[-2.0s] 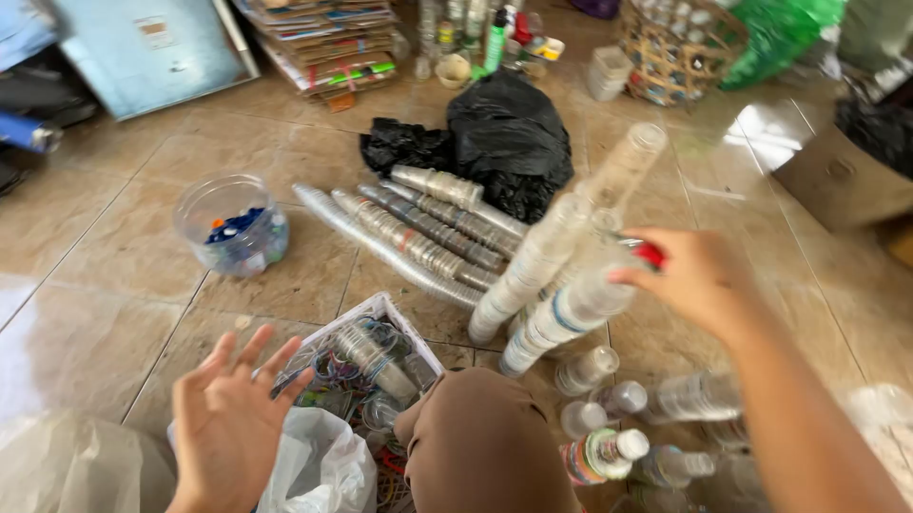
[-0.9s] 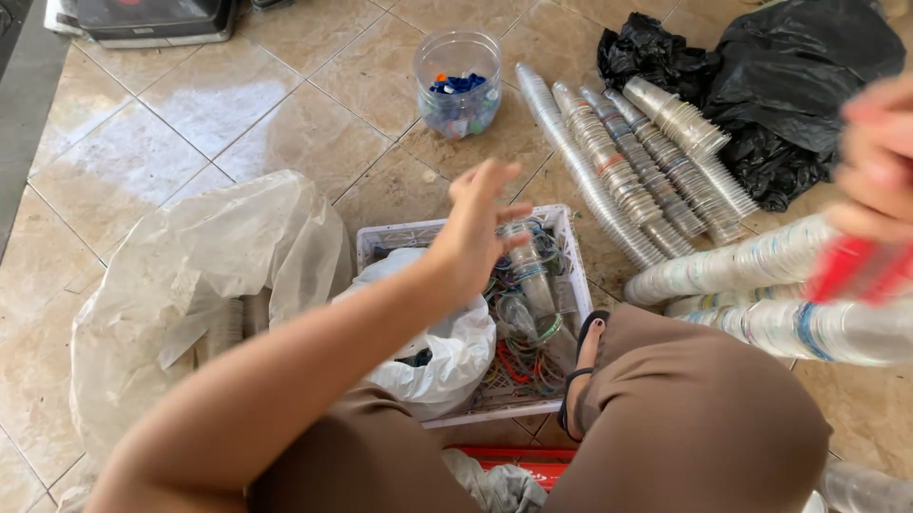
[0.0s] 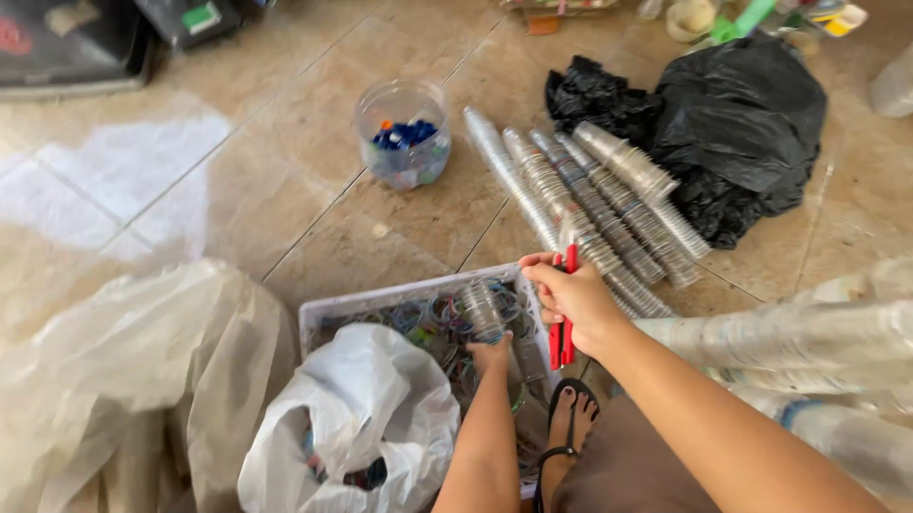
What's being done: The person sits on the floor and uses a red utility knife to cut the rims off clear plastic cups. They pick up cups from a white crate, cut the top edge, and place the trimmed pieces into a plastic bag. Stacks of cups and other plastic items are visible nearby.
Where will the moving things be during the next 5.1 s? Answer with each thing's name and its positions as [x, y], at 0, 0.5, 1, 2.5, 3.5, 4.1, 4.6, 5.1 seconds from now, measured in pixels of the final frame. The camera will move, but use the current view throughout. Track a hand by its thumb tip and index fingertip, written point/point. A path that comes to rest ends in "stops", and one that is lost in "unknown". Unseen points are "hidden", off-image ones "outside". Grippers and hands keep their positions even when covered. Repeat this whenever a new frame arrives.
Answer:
red utility knife: [566, 292] [587, 286] [590, 275] [545, 305] [592, 321] [576, 304] [618, 272] [541, 310]
clear plastic cup with green-printed rim: hidden hidden hidden hidden hidden [469, 360] [536, 276] [486, 366]
short stack of clear plastic cups: [485, 315] [496, 322] [502, 350] [511, 374] [519, 362] [478, 431] outside outside
left hand: [516, 334]/[476, 345] [511, 330]/[473, 344] [503, 339]/[484, 346] [549, 383]/[480, 331] [529, 380]/[481, 318] [505, 367]/[419, 329] [541, 311]/[519, 228] [460, 343]/[474, 329]
right hand: [529, 272]/[532, 263] [550, 265]/[548, 255] [554, 253]/[550, 243] [536, 333]/[536, 329] [548, 312]/[563, 305] [517, 292]/[529, 291] [568, 255]/[570, 244] [497, 329]/[498, 316]

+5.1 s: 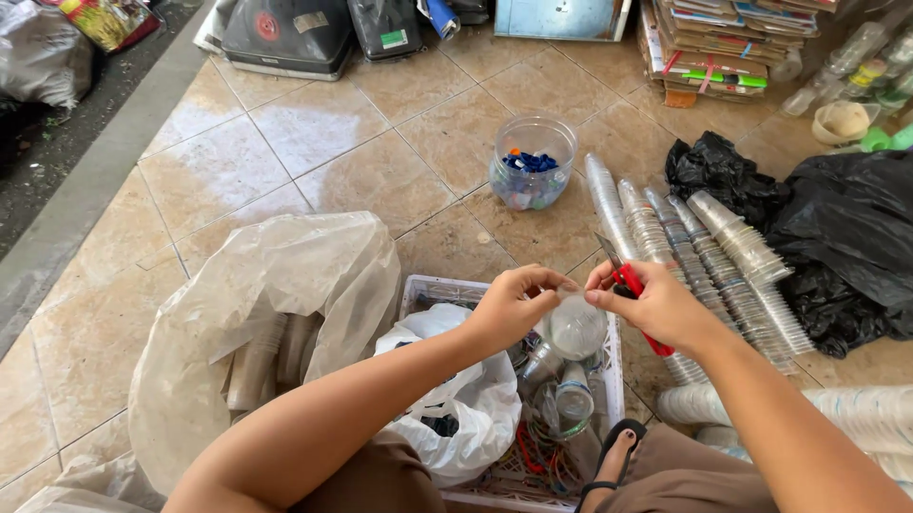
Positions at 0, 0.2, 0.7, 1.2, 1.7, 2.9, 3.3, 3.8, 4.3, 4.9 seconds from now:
red utility knife: [633, 289] [632, 292] [605, 310] [628, 310] [636, 328] [647, 320] [636, 335] [627, 334] [623, 334] [619, 333]
clear plastic cup with green-printed rim: [575, 325] [577, 339] [585, 368] [568, 367] [545, 318] [570, 361] [557, 335] stops
left hand: [559, 299]/[572, 292] [560, 311]/[567, 310] [552, 347]/[555, 344] [545, 343]/[548, 328] [527, 318]/[546, 310] [538, 310]/[539, 311] [536, 315]/[540, 309] [537, 318]/[544, 314] [535, 317]/[539, 312] [532, 315]/[535, 309]
right hand: [591, 297]/[593, 288] [589, 317]/[590, 308] [579, 342]/[583, 338] [588, 326]/[581, 319] [602, 359]/[597, 333] [626, 324]/[610, 322] [599, 349]/[608, 325] [591, 349]/[605, 322] [585, 346]/[601, 318] [581, 341]/[600, 319]

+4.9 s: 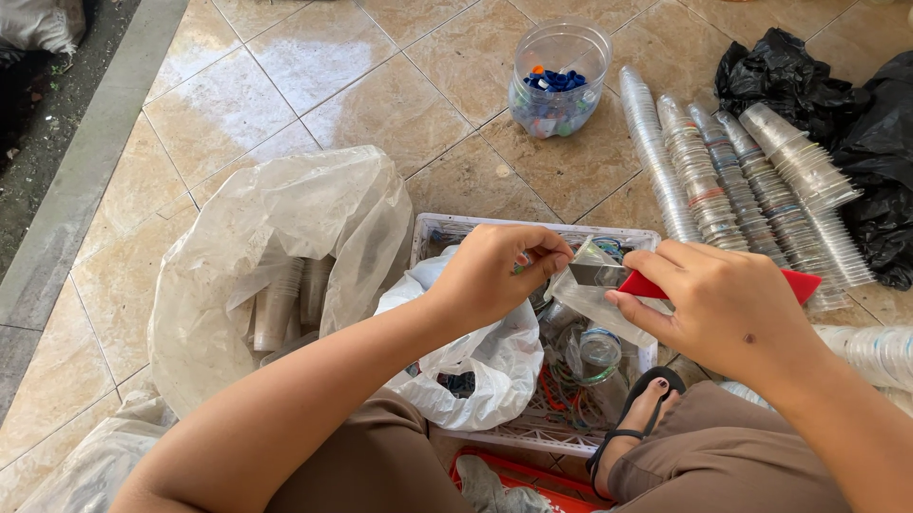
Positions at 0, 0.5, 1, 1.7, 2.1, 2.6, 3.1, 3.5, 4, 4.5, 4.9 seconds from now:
red utility knife: [663, 284] [656, 280] [681, 251] [687, 274] [680, 261] [667, 278] [662, 280] [664, 283] [695, 264] [688, 265] [677, 268]
clear plastic cup with green-printed rim: [592, 292] [585, 277] [597, 310] [601, 259] [585, 272] [584, 302] [583, 314] [583, 315] [598, 241] [601, 232] [594, 228]
left hand: [560, 266]/[564, 258] [551, 253]/[553, 248] [554, 260]/[560, 250] [557, 262]/[572, 248] [557, 251]/[563, 230] [573, 299]/[572, 287] [561, 294]/[576, 284] [564, 293]/[581, 280] [563, 250]/[545, 232] [591, 275]/[586, 264] [574, 276]/[575, 258]
right hand: [618, 294]/[641, 268] [607, 282]/[627, 251] [643, 254]/[666, 240] [638, 259]/[635, 253] [625, 272]/[628, 267] [615, 299]/[615, 296] [610, 301]/[605, 288] [612, 298]/[605, 287] [647, 253]/[645, 240] [642, 251]/[643, 233] [628, 258]/[628, 242]

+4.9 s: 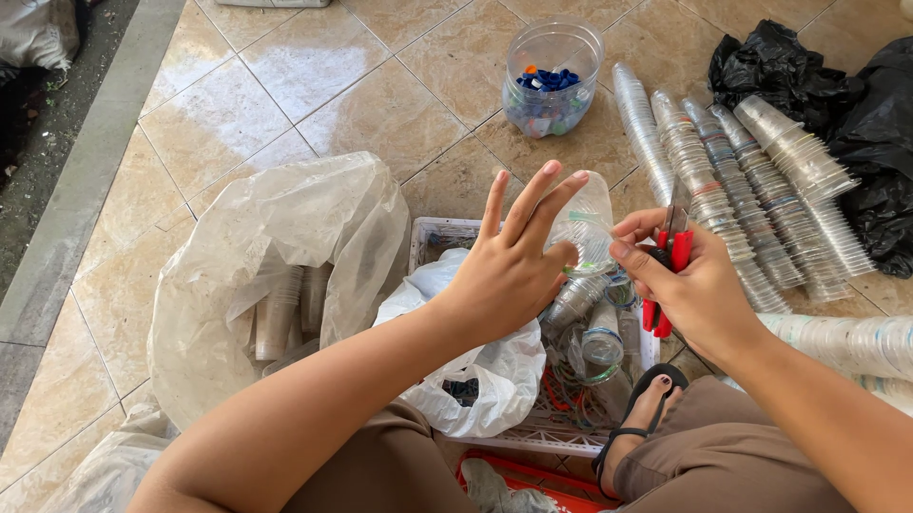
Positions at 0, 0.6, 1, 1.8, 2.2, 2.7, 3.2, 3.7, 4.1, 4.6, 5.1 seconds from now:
red utility knife: [668, 262] [660, 266] [668, 265] [683, 258] [688, 246] [673, 259] [621, 317] [611, 326] [612, 324] [616, 322] [615, 315]
clear plastic cup with green-printed rim: [583, 225] [578, 232] [581, 244] [591, 191] [586, 220] [578, 207] [573, 182] [574, 180] [570, 185] [559, 191] [571, 179]
left hand: [565, 274]/[565, 256] [558, 275]/[545, 266] [563, 281]/[555, 274] [545, 251]/[543, 233] [568, 274]/[569, 256] [559, 252]/[563, 245] [553, 223]/[550, 226] [551, 231]/[549, 237] [552, 234]/[552, 238] [556, 234]/[549, 242] [561, 227]/[555, 232]
right hand: [618, 254]/[618, 237] [609, 262]/[607, 247] [622, 241]/[623, 230] [628, 236]/[638, 234] [629, 240]/[632, 228] [649, 235]/[672, 205] [615, 256]/[591, 253] [601, 265]/[574, 264] [602, 265]/[576, 263] [604, 266]/[583, 265] [607, 257]/[584, 257]

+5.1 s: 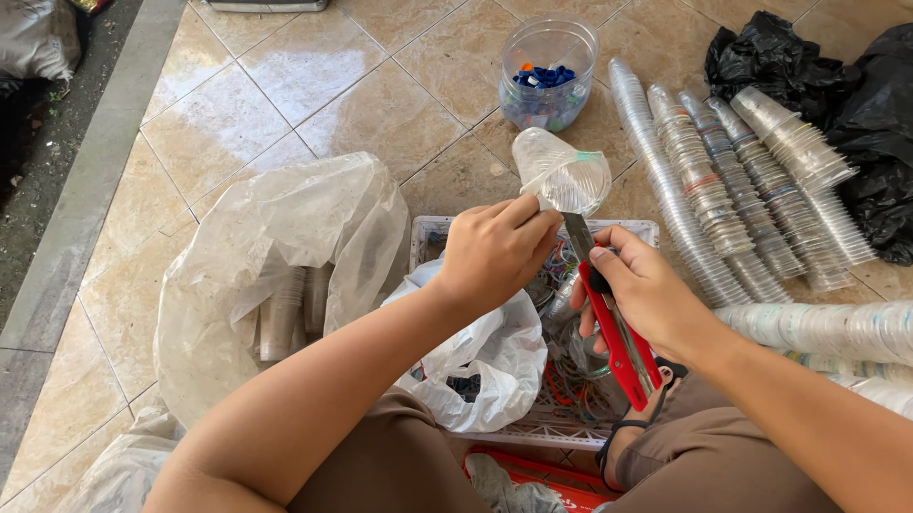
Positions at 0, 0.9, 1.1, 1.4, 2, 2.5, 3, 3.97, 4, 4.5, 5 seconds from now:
red utility knife: [611, 308] [608, 311] [608, 311] [605, 312] [600, 307] [627, 270] [633, 266] [659, 239] [666, 239] [667, 257] [661, 256]
clear plastic cup with green-printed rim: [562, 172] [561, 181] [563, 187] [563, 196] [525, 225] [550, 225] [564, 228] [589, 232] [597, 233] [600, 254] [599, 255]
left hand: [554, 220]/[549, 225] [557, 220]/[559, 224] [560, 223]/[561, 225] [557, 222]/[562, 222] [545, 222]/[545, 212] [563, 238]/[565, 230] [574, 260]/[568, 256] [480, 284]/[484, 282] [469, 297]/[471, 291] [392, 336]/[382, 323] [421, 289]/[399, 286]
right hand: [601, 250]/[579, 251] [595, 242]/[575, 245] [594, 242]/[574, 247] [588, 242]/[570, 249] [578, 249]/[565, 256] [591, 222]/[600, 216] [592, 239]/[609, 226] [623, 223]/[634, 214] [631, 224]/[641, 217] [631, 245]/[637, 240] [630, 248]/[632, 246]

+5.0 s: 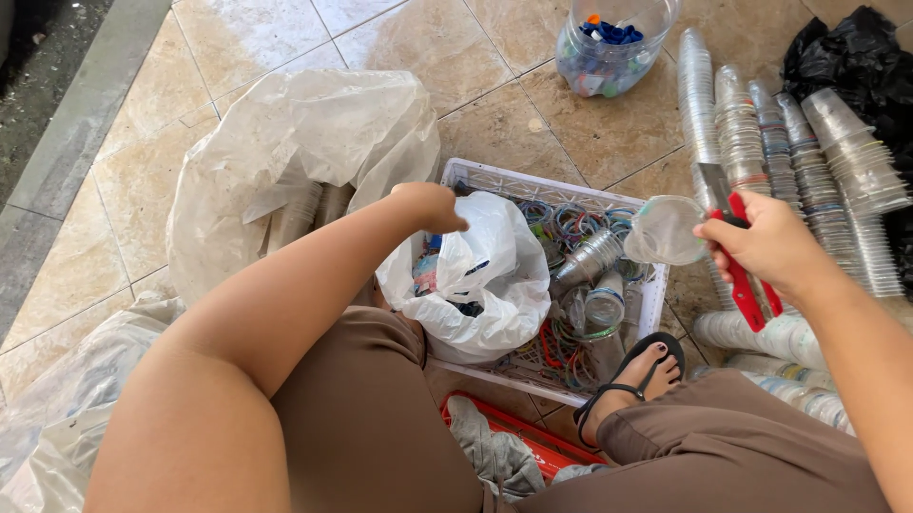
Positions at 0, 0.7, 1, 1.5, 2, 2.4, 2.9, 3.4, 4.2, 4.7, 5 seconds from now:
red utility knife: [736, 245] [706, 213] [709, 208] [721, 215] [743, 210] [754, 193] [787, 220] [765, 229] [772, 227] [774, 237] [735, 229]
clear plastic cup with green-printed rim: [666, 231] [631, 194] [627, 196] [642, 200] [661, 184] [651, 157] [642, 202] [643, 215] [635, 224] [627, 237] [588, 236]
left hand: [465, 227]/[442, 219] [610, 165]/[613, 161] [604, 163]/[607, 161] [619, 169]/[627, 160] [664, 244]/[705, 106] [635, 200]/[707, 66] [639, 210]/[719, 124] [640, 207]/[711, 143] [631, 262]/[675, 161] [616, 290]/[671, 171] [578, 279]/[617, 172]
right hand: [703, 230]/[706, 228] [673, 190]/[678, 180] [670, 192]/[681, 170] [684, 196]/[676, 164] [715, 180]/[714, 157] [763, 181]/[719, 173] [702, 222]/[718, 180] [682, 220]/[695, 193] [682, 224]/[698, 197] [675, 242]/[689, 209] [667, 239]/[672, 210]

